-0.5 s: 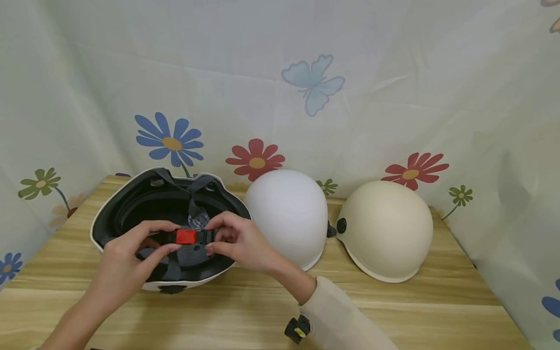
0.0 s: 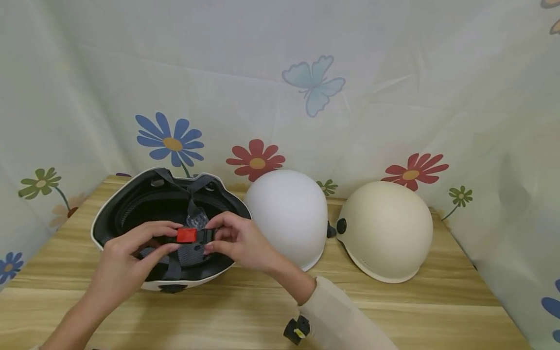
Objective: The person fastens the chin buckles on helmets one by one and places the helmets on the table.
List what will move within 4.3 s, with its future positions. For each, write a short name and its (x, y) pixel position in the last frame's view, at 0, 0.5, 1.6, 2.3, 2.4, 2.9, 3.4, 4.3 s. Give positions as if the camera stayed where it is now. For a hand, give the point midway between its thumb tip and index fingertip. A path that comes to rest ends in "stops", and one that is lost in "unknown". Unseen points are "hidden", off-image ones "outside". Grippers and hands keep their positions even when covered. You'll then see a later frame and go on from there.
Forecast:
white helmet with vents and red chin buckle: (171, 229) (170, 229) (166, 226) (160, 228) (161, 229) (159, 228) (153, 222) (172, 224)
left hand: (177, 240) (175, 239) (148, 271) (91, 243) (96, 242) (159, 281) (155, 268) (150, 217)
right hand: (204, 238) (199, 239) (225, 229) (225, 239) (223, 241) (223, 239) (228, 234) (225, 241)

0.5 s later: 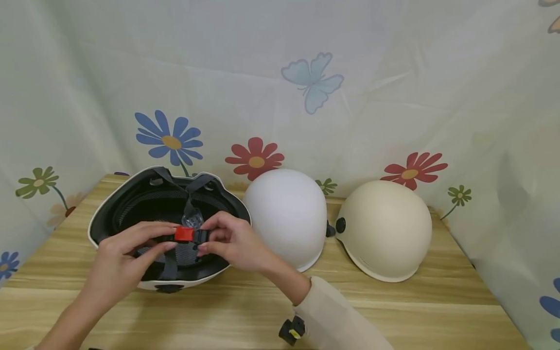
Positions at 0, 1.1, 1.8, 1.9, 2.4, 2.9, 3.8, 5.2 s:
white helmet with vents and red chin buckle: (169, 228) (165, 225) (159, 228) (160, 228) (157, 228) (152, 222) (171, 223) (160, 223)
left hand: (174, 239) (147, 271) (89, 242) (94, 242) (158, 280) (154, 268) (148, 217) (92, 201)
right hand: (198, 239) (224, 229) (224, 238) (222, 240) (222, 238) (227, 233) (224, 240) (232, 226)

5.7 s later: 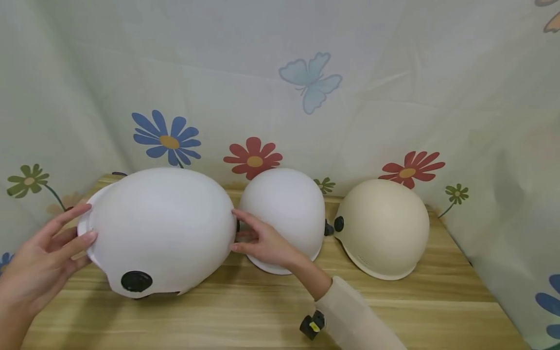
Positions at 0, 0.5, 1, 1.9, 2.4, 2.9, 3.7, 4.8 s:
white helmet with vents and red chin buckle: (160, 231) (161, 232) (165, 230) (168, 230) (171, 222) (176, 213) (178, 210) (179, 210)
left hand: (95, 219) (108, 221) (114, 223) (120, 225) (128, 217) (136, 210) (140, 206) (139, 218)
right hand: (228, 227) (226, 230) (225, 232) (219, 240) (217, 235) (217, 232) (217, 232) (262, 234)

